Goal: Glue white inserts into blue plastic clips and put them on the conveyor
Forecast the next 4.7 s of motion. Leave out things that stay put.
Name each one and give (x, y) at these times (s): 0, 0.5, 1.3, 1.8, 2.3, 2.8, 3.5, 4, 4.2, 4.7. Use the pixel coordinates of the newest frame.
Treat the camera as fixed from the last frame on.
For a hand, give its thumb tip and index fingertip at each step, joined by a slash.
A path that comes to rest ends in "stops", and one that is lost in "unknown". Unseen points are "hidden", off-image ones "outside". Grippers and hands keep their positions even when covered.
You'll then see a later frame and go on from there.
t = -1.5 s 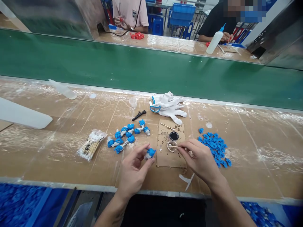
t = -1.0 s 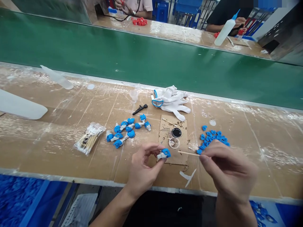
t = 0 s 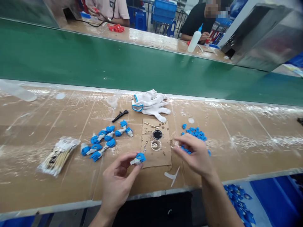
wooden glue applicator stick: (160, 146) (160, 146) (160, 146) (160, 146) (160, 146) (157, 146) (157, 144) (156, 157) (154, 158) (164, 149)
blue clip with white insert: (139, 159) (151, 161) (158, 170) (181, 180) hidden hidden hidden hidden hidden hidden
blue clip with white insert: hidden hidden hidden hidden hidden (129, 156) (134, 154) (144, 159) (145, 160) (142, 161)
small blue plastic cap: hidden (186, 136) (161, 169) (187, 180) hidden hidden hidden hidden hidden hidden
left hand: (142, 162)/(138, 155) (153, 167)/(149, 157) (157, 175)/(162, 174) (159, 186)/(165, 175) (119, 133)/(125, 129) (129, 158)/(132, 154) (139, 157)/(135, 151) (149, 159)/(147, 153) (150, 161)/(148, 154) (148, 162)/(145, 155)
right hand: (177, 141)/(174, 138) (186, 137)/(184, 139) (161, 175)/(161, 173) (178, 184)/(175, 175) unknown

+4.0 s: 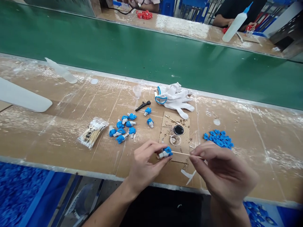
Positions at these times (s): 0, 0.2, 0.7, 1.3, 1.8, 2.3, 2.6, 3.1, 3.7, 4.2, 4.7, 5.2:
wooden glue applicator stick: (184, 154) (180, 154) (190, 147) (180, 145) (180, 145) (180, 145) (180, 145) (180, 145) (180, 145) (179, 142) (181, 152) (181, 143)
blue clip with white insert: (166, 153) (167, 153) (163, 153) (159, 154) (176, 160) (179, 164) (181, 171) hidden hidden hidden hidden hidden
blue clip with white insert: (150, 122) (150, 122) (150, 122) (150, 122) (150, 122) (150, 122) (150, 122) (150, 122) (152, 131) (160, 145) (167, 150) (163, 150)
small blue plastic cap: hidden hidden hidden hidden (202, 168) (184, 165) (184, 171) hidden hidden hidden hidden hidden
left hand: (171, 154)/(170, 147) (171, 155)/(171, 149) (168, 156)/(168, 149) (164, 158)/(161, 149) (178, 166)/(180, 156) (180, 173)/(184, 164) (178, 177)/(185, 175) (167, 148)/(174, 135) (153, 134)/(159, 127) (161, 150)/(160, 141) (168, 155)/(168, 148) (164, 155)/(165, 148)
right hand: (193, 155)/(201, 161) (185, 155)/(189, 160) (196, 147)/(200, 150) (212, 146)/(207, 144) (203, 168)/(208, 165) (183, 168)/(185, 164) (184, 176)/(181, 162) unknown

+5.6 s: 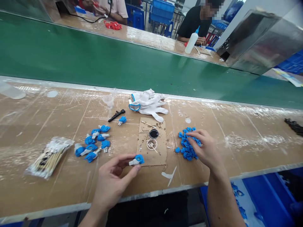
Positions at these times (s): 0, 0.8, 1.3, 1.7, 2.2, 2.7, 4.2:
blue clip with white insert: (137, 160) (154, 165) (150, 166) (154, 169) (156, 175) (157, 182) hidden
blue clip with white insert: (122, 120) (122, 120) (122, 120) (122, 120) (122, 120) (122, 120) (120, 138)
small blue plastic cap: hidden (167, 168) (160, 166) (158, 169) (160, 172) (162, 180) hidden
left hand: (139, 164)/(135, 157) (155, 171)/(155, 161) (155, 171)/(149, 163) (158, 176)/(157, 167) (156, 179)/(162, 169) (159, 195)/(164, 187) (115, 132)/(123, 125)
right hand: (188, 139)/(184, 137) (171, 169)/(169, 172) (161, 170)/(161, 171) (155, 173)/(158, 177) (158, 177)/(162, 166) (163, 189)/(160, 172) (189, 165)/(187, 159)

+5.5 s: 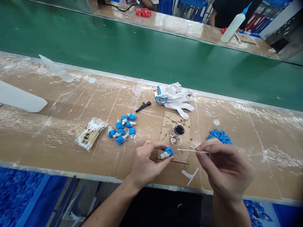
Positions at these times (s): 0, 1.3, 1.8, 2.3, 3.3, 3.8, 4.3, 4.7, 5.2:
wooden glue applicator stick: (189, 151) (181, 144) (181, 144) (181, 144) (181, 144) (181, 144) (181, 144) (180, 144) (181, 141)
blue clip with white insert: (167, 153) (157, 154) (169, 161) (178, 168) (190, 186) hidden hidden hidden hidden
blue clip with white insert: hidden hidden hidden hidden hidden hidden hidden (138, 114) (160, 147)
small blue plastic cap: hidden hidden (227, 156) (193, 174) (192, 187) hidden hidden hidden hidden
left hand: (171, 155)/(168, 147) (159, 156)/(156, 150) (172, 164)/(170, 158) (179, 174)/(182, 163) (186, 195)/(198, 191) (130, 120)/(132, 112) (134, 117)/(138, 120) (137, 117)/(137, 115) (161, 151)/(159, 143)
right hand: (198, 152)/(206, 153) (225, 136)/(221, 133) (224, 154)/(227, 158) (186, 177)/(193, 176) (189, 202)/(183, 172) unknown

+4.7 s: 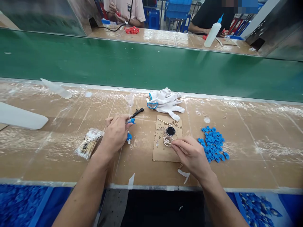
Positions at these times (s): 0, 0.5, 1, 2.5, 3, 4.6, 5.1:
wooden glue applicator stick: (171, 144) (172, 141) (171, 150) (171, 143) stops
blue clip with white insert: (131, 121) (152, 148) (162, 153) (158, 159) (167, 164) hidden hidden
small blue plastic cap: hidden hidden hidden (198, 152) (186, 181) hidden hidden
left hand: (130, 124)/(130, 122) (154, 153)/(150, 145) (165, 158)/(155, 141) (160, 163)/(160, 157) (169, 172)/(171, 164) unknown
right hand: (173, 144)/(170, 145) (176, 141)/(174, 143) (177, 154)/(174, 151) (199, 153)/(195, 153) (182, 190)/(185, 187) outside (197, 142)/(193, 143)

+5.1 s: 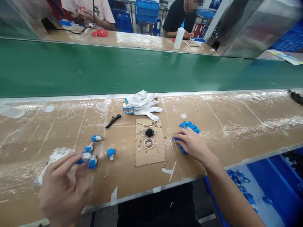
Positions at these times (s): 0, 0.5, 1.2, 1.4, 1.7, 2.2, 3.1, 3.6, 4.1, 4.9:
wooden glue applicator stick: (152, 144) (154, 144) (153, 142) (156, 151) (148, 158) (147, 159) (152, 144) stops
blue clip with white insert: (82, 158) (129, 160) (132, 156) (135, 160) (138, 163) (139, 164) (124, 162) (140, 165) (146, 164) (124, 173)
small blue plastic cap: hidden hidden hidden hidden hidden hidden hidden (180, 141) (150, 206) hidden
left hand: (94, 159)/(86, 155) (132, 163)/(128, 155) (133, 158)/(132, 151) (129, 159)/(137, 151) (134, 163)/(141, 154) (135, 164)/(141, 155) (128, 166)/(125, 156) (144, 167)/(141, 158) (150, 167)/(145, 161) (131, 179)/(121, 166)
right hand: (177, 138)/(174, 139) (159, 146)/(156, 146) (156, 142)/(153, 143) (161, 149)/(161, 150) (152, 158)/(148, 159) (150, 159)/(144, 161) (187, 135)/(185, 128) (180, 141)/(177, 141) (170, 157)/(169, 156) (159, 178)/(153, 167)

